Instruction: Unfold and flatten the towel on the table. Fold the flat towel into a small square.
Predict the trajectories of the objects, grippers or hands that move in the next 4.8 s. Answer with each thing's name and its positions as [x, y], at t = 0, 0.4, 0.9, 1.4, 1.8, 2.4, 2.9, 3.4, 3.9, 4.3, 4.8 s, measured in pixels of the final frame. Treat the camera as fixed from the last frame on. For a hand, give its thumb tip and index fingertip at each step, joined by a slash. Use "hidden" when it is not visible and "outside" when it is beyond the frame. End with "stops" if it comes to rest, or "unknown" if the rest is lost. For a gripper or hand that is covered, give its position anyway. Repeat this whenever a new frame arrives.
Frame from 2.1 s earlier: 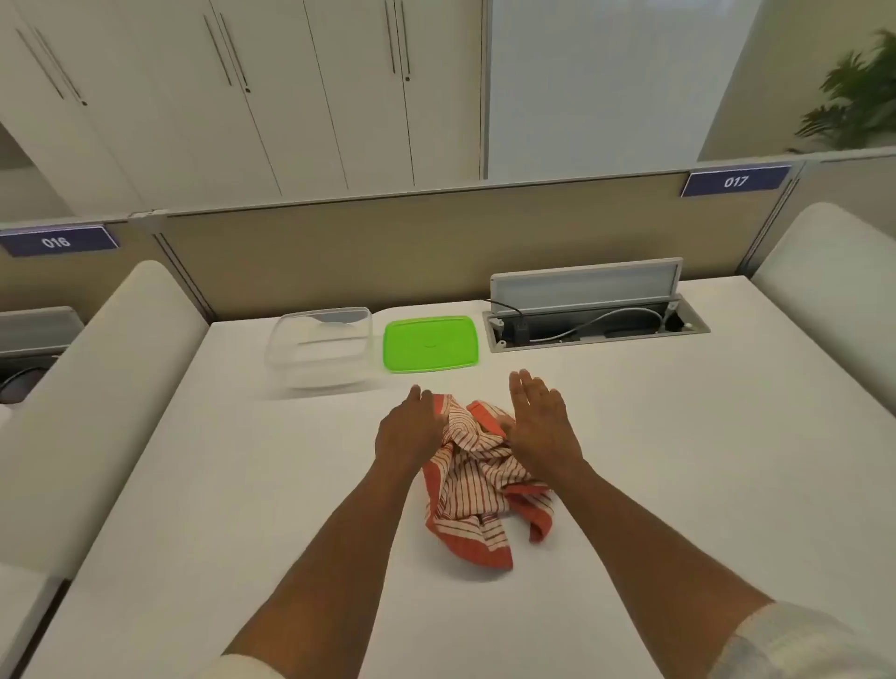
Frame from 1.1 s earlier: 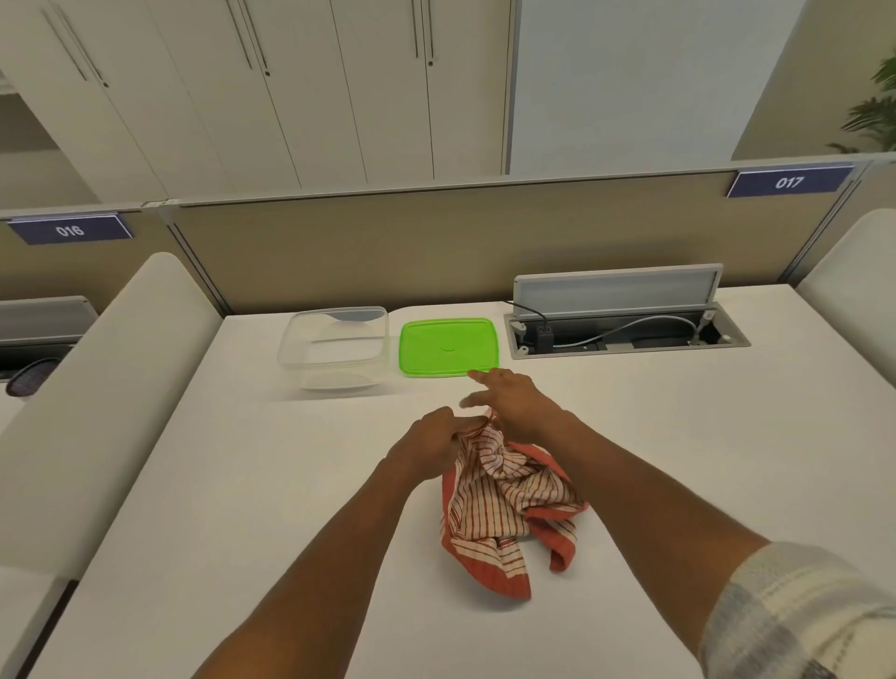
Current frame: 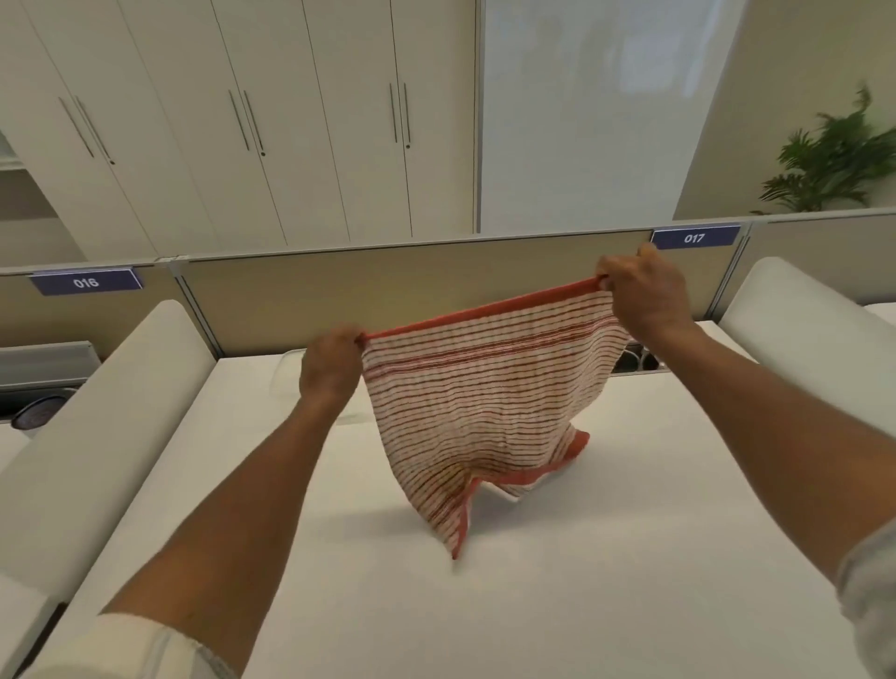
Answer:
red and white striped towel: [487, 392] [504, 323] [510, 426] [502, 517] [504, 484] [497, 472] [498, 476] [497, 472] [498, 461] [535, 460] [559, 467]
left hand: [359, 338]/[369, 340] [352, 233]/[362, 237] [354, 455]/[364, 444] [369, 501]/[373, 500] [386, 433]/[390, 429] [398, 416]/[394, 415] [407, 429]/[387, 427] [399, 426]/[391, 428] [409, 396]/[395, 393] [468, 374]/[457, 369] [558, 396]/[546, 385]
right hand: [611, 267]/[613, 275] [640, 193]/[650, 196] [685, 444]/[678, 434] [637, 517]/[644, 527] [616, 440]/[620, 441] [601, 426]/[603, 426] [407, 492]/[413, 474] [389, 512]/[387, 495] [407, 469]/[410, 463] [479, 464]/[482, 464] [570, 494]/[574, 499]

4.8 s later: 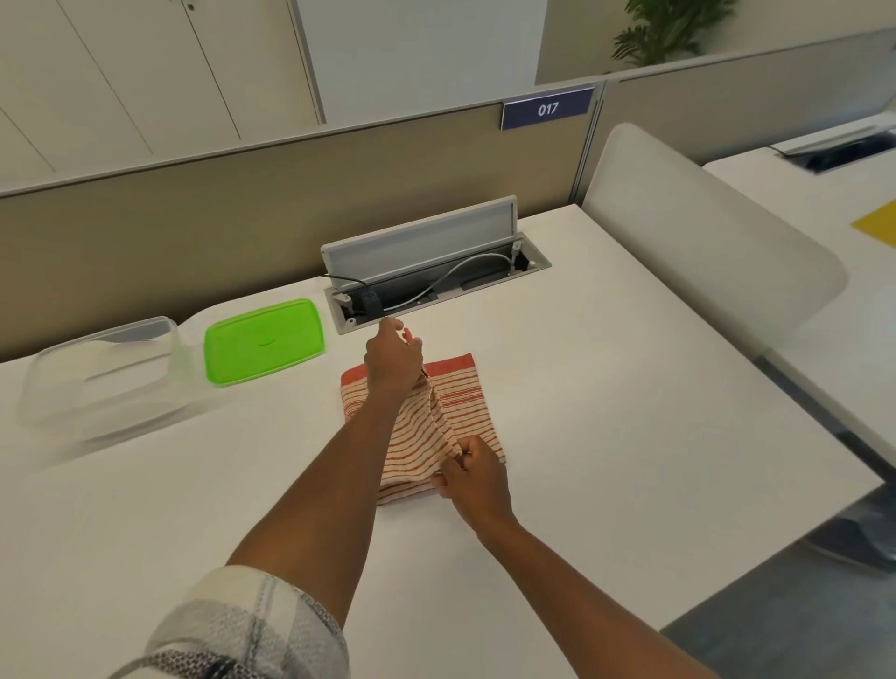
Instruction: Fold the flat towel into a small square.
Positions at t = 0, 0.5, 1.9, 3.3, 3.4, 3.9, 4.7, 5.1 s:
red and white striped towel: [427, 424] [446, 427] [428, 428] [419, 413] [419, 414] [414, 391] stops
left hand: [418, 336]/[403, 325] [453, 357]/[441, 343] [370, 505]/[391, 469] [354, 428]/[360, 425] [353, 423]/[360, 419] [348, 388]/[351, 390] [401, 403]/[385, 370] [394, 391]/[382, 365]
right hand: [444, 450]/[450, 452] [480, 467]/[482, 464] [510, 493]/[495, 469] [457, 481]/[454, 427] [463, 458]/[460, 431] [447, 359]/[453, 354] [424, 385]/[425, 358] [425, 383]/[432, 354]

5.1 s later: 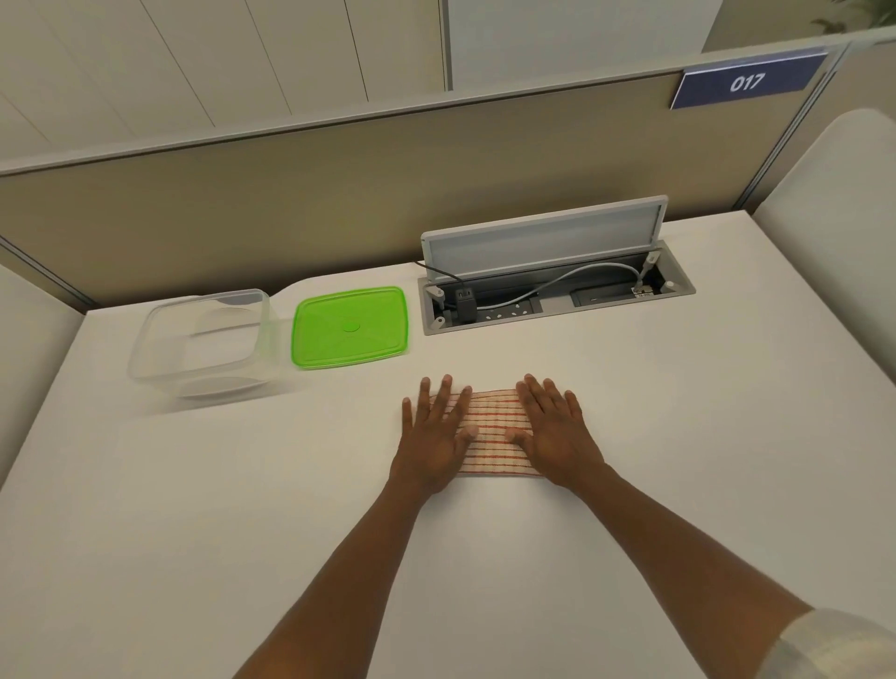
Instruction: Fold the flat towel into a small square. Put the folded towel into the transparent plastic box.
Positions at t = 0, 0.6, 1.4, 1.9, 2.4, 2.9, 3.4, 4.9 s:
red and white striped towel: [493, 434] [494, 441] [480, 457] [425, 463] [299, 434] [172, 356] [148, 312] [183, 340]
left hand: [471, 425]/[463, 387] [449, 436]/[426, 441] [424, 454]/[416, 449] [357, 465]/[352, 445] [246, 437]/[241, 410] [119, 348]/[122, 332] [114, 303]/[116, 294] [170, 329]/[163, 300]
right hand: [508, 425]/[522, 384] [535, 446]/[566, 418] [529, 448]/[539, 427] [473, 451]/[487, 427] [366, 423]/[383, 403] [251, 347]/[268, 332] [212, 299]/[235, 296] [226, 323]/[242, 297]

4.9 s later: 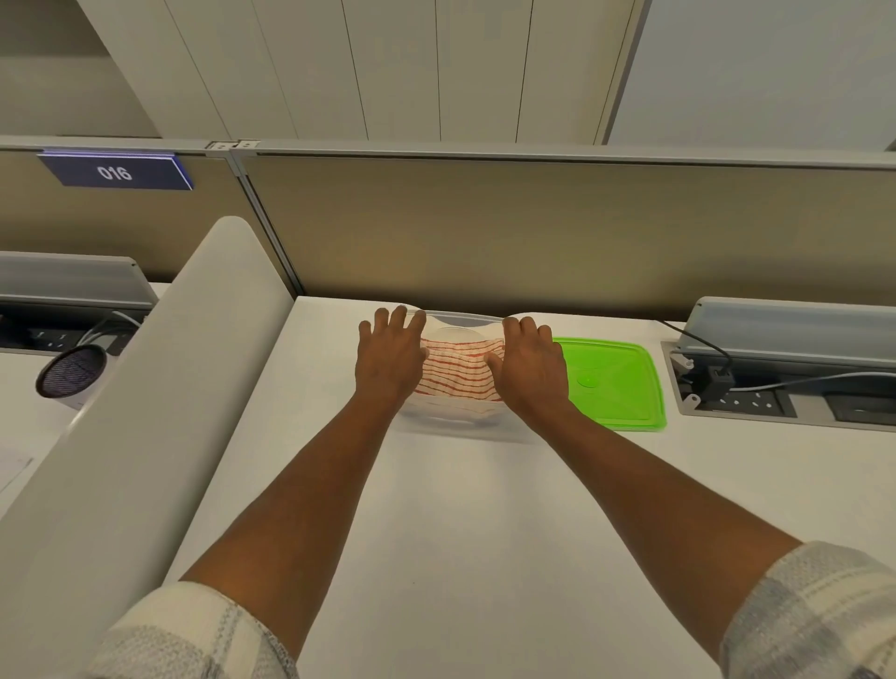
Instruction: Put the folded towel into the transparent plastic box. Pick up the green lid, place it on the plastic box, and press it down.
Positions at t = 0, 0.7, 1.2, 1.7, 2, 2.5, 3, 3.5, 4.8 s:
green plastic lid: [605, 382] [594, 381] [592, 381] [637, 373] [646, 365] [646, 304] [543, 308] [449, 334] [452, 356]
left hand: [425, 347]/[421, 314] [570, 398]/[592, 385] [564, 415]/[570, 416] [587, 399]/[603, 401] [595, 350]/[594, 336] [509, 326]/[483, 297] [457, 314]/[430, 299] [393, 337]/[371, 325] [405, 361]/[373, 361]
right hand: [491, 356]/[511, 330] [652, 401]/[659, 370] [688, 432]/[669, 402] [742, 414]/[717, 388] [744, 383]/[738, 379] [695, 324]/[684, 331] [616, 321]/[596, 320] [521, 344]/[518, 336] [518, 362]/[524, 346]

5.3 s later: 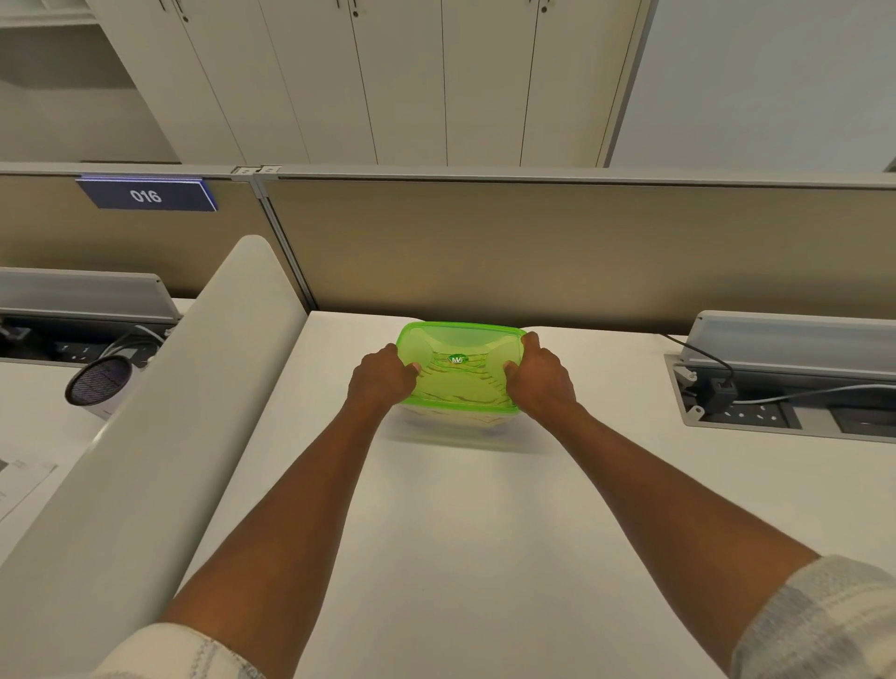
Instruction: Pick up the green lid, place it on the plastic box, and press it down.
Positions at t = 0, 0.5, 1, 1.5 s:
left hand: [414, 364]/[392, 360] [406, 360]/[397, 329] [410, 365]/[397, 333] [451, 362]/[441, 328]
right hand: [509, 364]/[526, 347] [511, 366]/[527, 338] [515, 365]/[524, 333] [475, 363]/[496, 326]

